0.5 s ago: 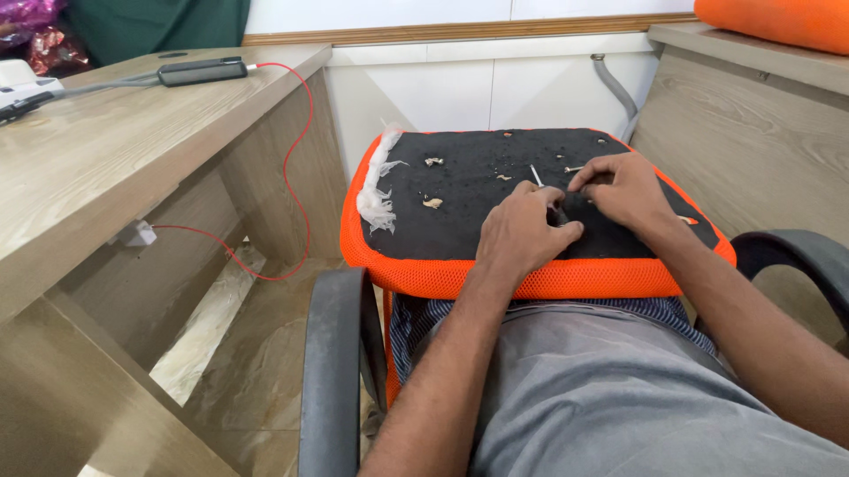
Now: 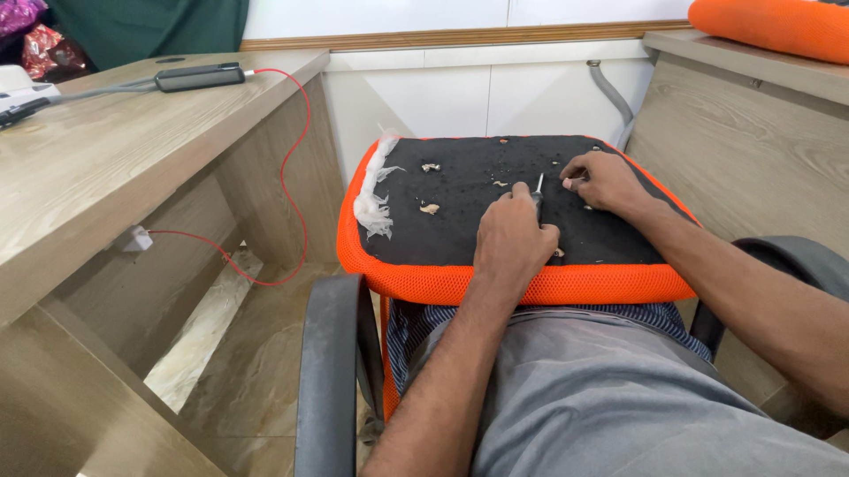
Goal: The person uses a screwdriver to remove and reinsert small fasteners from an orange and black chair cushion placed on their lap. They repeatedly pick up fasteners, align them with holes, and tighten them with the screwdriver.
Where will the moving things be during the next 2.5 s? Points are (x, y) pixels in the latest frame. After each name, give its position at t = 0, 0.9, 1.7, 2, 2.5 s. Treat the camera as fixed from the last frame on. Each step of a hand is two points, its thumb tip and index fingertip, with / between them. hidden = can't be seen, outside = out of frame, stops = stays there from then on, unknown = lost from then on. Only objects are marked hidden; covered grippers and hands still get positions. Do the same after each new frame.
black and red screwdriver: (536, 201) (499, 198) (530, 194) (531, 192) (535, 176)
small metal screw: (569, 178) (522, 192) (519, 188) (518, 187) (432, 172)
left hand: (542, 225)/(525, 204) (516, 189)/(503, 186) (529, 203)/(521, 183) (527, 195)/(519, 178) (441, 179)/(434, 176)
right hand: (568, 184)/(568, 176) (529, 200)/(528, 186) (543, 199)/(529, 176) (533, 208)/(523, 180) (533, 194)/(536, 164)

